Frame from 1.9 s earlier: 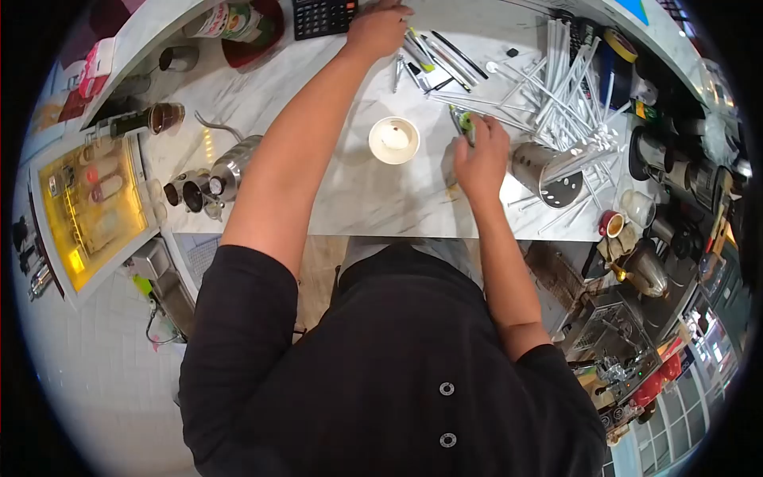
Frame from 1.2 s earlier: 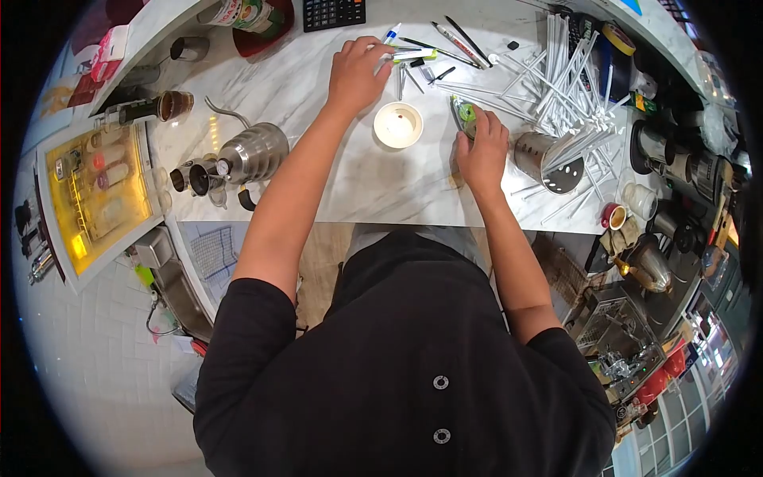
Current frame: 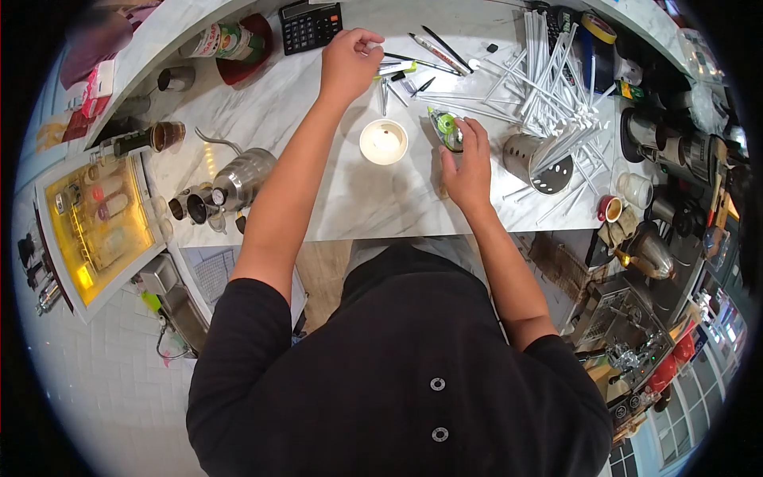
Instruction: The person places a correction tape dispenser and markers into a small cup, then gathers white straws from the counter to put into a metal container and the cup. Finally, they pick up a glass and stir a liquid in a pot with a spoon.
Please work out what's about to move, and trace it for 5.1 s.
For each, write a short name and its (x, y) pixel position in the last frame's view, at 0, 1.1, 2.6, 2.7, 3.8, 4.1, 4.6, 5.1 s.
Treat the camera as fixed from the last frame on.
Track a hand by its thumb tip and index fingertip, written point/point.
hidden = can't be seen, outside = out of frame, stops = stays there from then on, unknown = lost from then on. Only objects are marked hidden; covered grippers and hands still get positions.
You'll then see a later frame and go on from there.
green correction tape dispenser: (447, 129) (403, 188) (425, 174) (426, 176) (420, 205) (420, 208) (424, 202) (426, 181)
left hand: (381, 54)/(380, 44) (345, 197)/(355, 187) (377, 175)/(384, 184) (379, 180)/(384, 187) (385, 230)/(388, 214) (387, 234)/(388, 218) (381, 231)/(380, 213) (388, 216)/(387, 194)
right hand: (444, 153)/(457, 122) (405, 225)/(392, 204) (411, 211)/(422, 159) (414, 214)/(422, 164) (433, 228)/(420, 220) (432, 227)/(419, 227) (413, 244)/(410, 207) (422, 214)/(410, 176)

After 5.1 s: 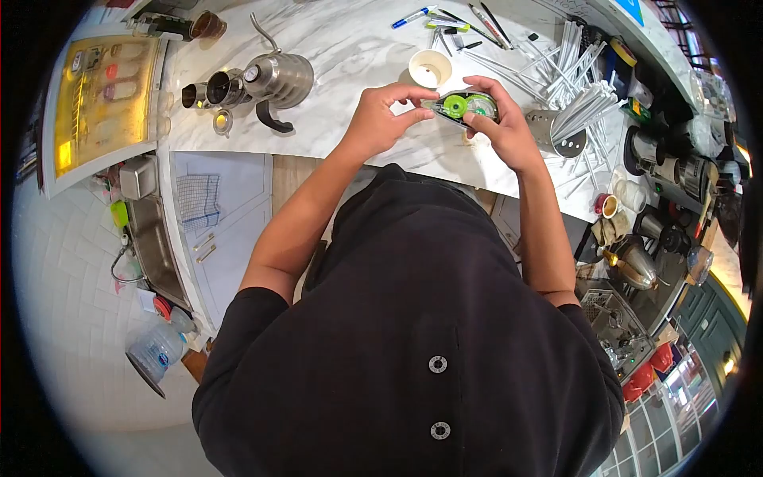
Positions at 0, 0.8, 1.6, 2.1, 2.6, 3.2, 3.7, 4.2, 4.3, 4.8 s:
green correction tape dispenser: (464, 107) (465, 102) (457, 60) (444, 62) stops
yellow-green highlighter: (447, 26) (447, 26) (447, 26) (447, 26) (447, 26) (443, 23) (468, 34) (447, 64) (442, 66) (438, 72)
left hand: (430, 117)/(435, 97) (427, 96)/(430, 96) (389, 89)/(385, 81) (427, 90)/(411, 55) (430, 94)/(415, 57) (419, 95)/(402, 60) (435, 94)/(419, 53) (442, 92)/(426, 56) (441, 93)/(426, 57) (431, 89)/(419, 57)
right hand: (466, 117)/(463, 83) (469, 113)/(467, 84) (460, 66)/(473, 51) (449, 68)/(439, 45) (438, 65)/(437, 38) (457, 30)/(456, 17) (476, 36)/(478, 29) (455, 65)/(464, 58) (444, 66)/(456, 62) (451, 68)/(462, 63)

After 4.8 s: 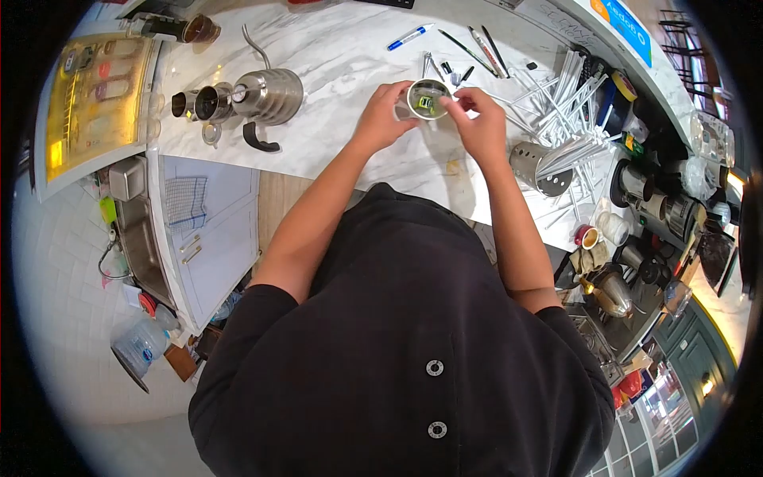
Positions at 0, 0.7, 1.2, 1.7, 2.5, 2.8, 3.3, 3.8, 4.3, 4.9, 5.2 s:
blue and white marker: (408, 37) (403, 39) (354, 98) (361, 130) (394, 151) (402, 149) (418, 136) (413, 136) (423, 175) (435, 164) (463, 128)
clear marker cap: (455, 79) (455, 75) (447, 103) (432, 148) (432, 166) (437, 162) (395, 150) (400, 159) (407, 169) (418, 157) (424, 126)
left hand: (419, 119)/(411, 84) (396, 49)/(390, 41) (332, 93)/(342, 90) (338, 124)/(349, 120) (371, 137)/(376, 152) (380, 132)/(390, 148) (390, 110)/(387, 117) (399, 149)/(395, 139) (398, 159)/(392, 174) (410, 146)/(405, 164) (408, 116)/(411, 126)
right hand: (442, 104)/(453, 97) (452, 79)/(461, 74) (477, 105)/(469, 116) (445, 147)/(433, 160) (442, 167)/(435, 180) (445, 164)/(442, 173) (449, 153)/(445, 160) (427, 141)/(424, 127) (419, 187)/(431, 182) (427, 174)/(430, 165) (477, 134)/(476, 125)

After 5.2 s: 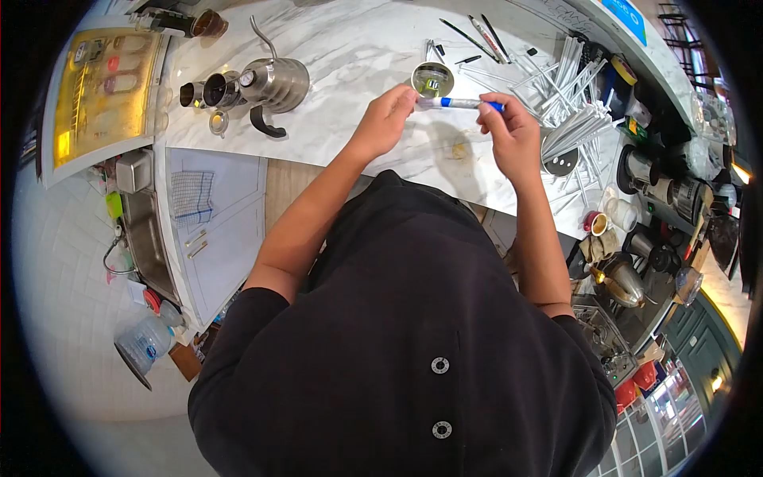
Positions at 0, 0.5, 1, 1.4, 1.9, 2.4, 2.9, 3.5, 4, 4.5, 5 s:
blue and white marker: (466, 104) (448, 86) stops
white marker with red label: (485, 37) (485, 37) (485, 37) (485, 37) (483, 31) (484, 39) (487, 72) (431, 114) (436, 124) (433, 126) (444, 112)
short black marker cap: (440, 50) (440, 50) (440, 50) (440, 50) (442, 49) (439, 54) (383, 30) (396, 86) (412, 97) (416, 108) (428, 95)
left hand: (411, 93)/(415, 105) (413, 93)/(405, 81) (398, 86)/(391, 72) (417, 50)/(419, 36) (442, 57)/(446, 44) (432, 59)/(434, 53) (383, 35)/(384, 26) (382, 80)/(386, 75) (404, 93)/(411, 85) (410, 100)/(415, 94) (416, 84)/(417, 79)
right hand: (480, 107)/(479, 99) (451, 90)/(454, 82) (472, 76)/(476, 71) (472, 60)/(469, 54) (489, 52)/(494, 45) (490, 54)/(497, 55) (491, 86)/(496, 77) (439, 137)/(443, 117) (434, 142)/(441, 128) (442, 135)/(435, 141) (452, 121)/(452, 118)

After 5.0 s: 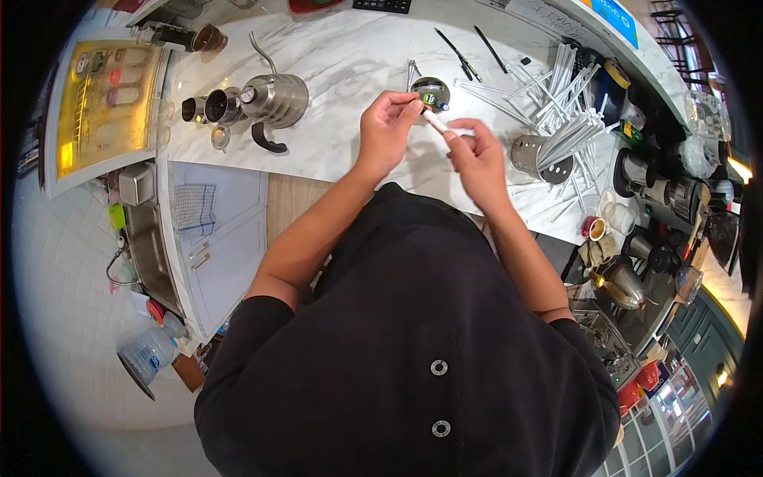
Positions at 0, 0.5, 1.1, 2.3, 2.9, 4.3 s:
white marker with red label: (440, 126) (439, 107) (418, 106) stops
black pen: (491, 49) (491, 49) (491, 49) (490, 55) (407, 22) (397, 119)
slim black pen cap: (466, 72) (466, 72) (466, 72) (462, 68) (489, 84) (437, 150)
left hand: (412, 100)/(413, 94) (375, 107)/(374, 101) (373, 90)/(374, 85) (492, 43)/(488, 44) (420, 22)/(415, 19) (403, 129)/(406, 121)
right hand: (448, 135)/(448, 132) (436, 111)/(443, 101) (431, 97)/(450, 79) (461, 77)/(468, 78) (489, 94)/(493, 92) (443, 162)/(444, 155)

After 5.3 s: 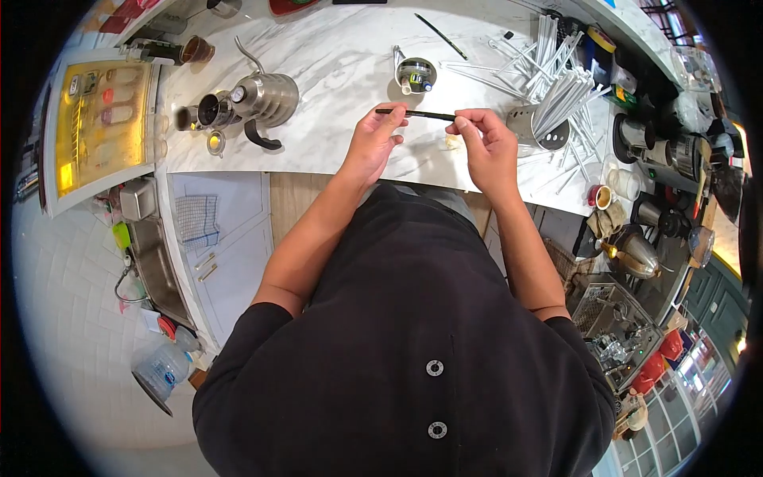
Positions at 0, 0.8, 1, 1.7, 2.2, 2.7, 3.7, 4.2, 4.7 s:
black pen: (415, 113) (434, 83) (423, 81) stops
slim black pen cap: (447, 117) (456, 79) hidden hidden hidden hidden hidden hidden hidden
dark green pencil: (441, 37) (441, 37) (441, 37) (436, 31) (429, 31) (455, 37) (434, 62) stops
silver nail clipper: (397, 57) (397, 57) (397, 57) (397, 57) (389, 54) (369, 58) (401, 42) (412, 59) (413, 59)
left hand: (395, 108)/(402, 105) (369, 111)/(370, 108) (364, 110)/(365, 107) (394, 59)/(384, 62) (395, 60)/(382, 56) (372, 61)/(362, 60) (398, 40)/(394, 31) (409, 56)/(406, 48) (391, 44)/(390, 43)
right hand: (458, 120)/(455, 118) (452, 79)/(454, 77) (424, 84)/(426, 83) (452, 41)/(460, 40) (439, 39)/(447, 39) (447, 41)/(451, 29) (434, 58)/(439, 45) (459, 70)/(462, 62) (485, 51)/(494, 48)

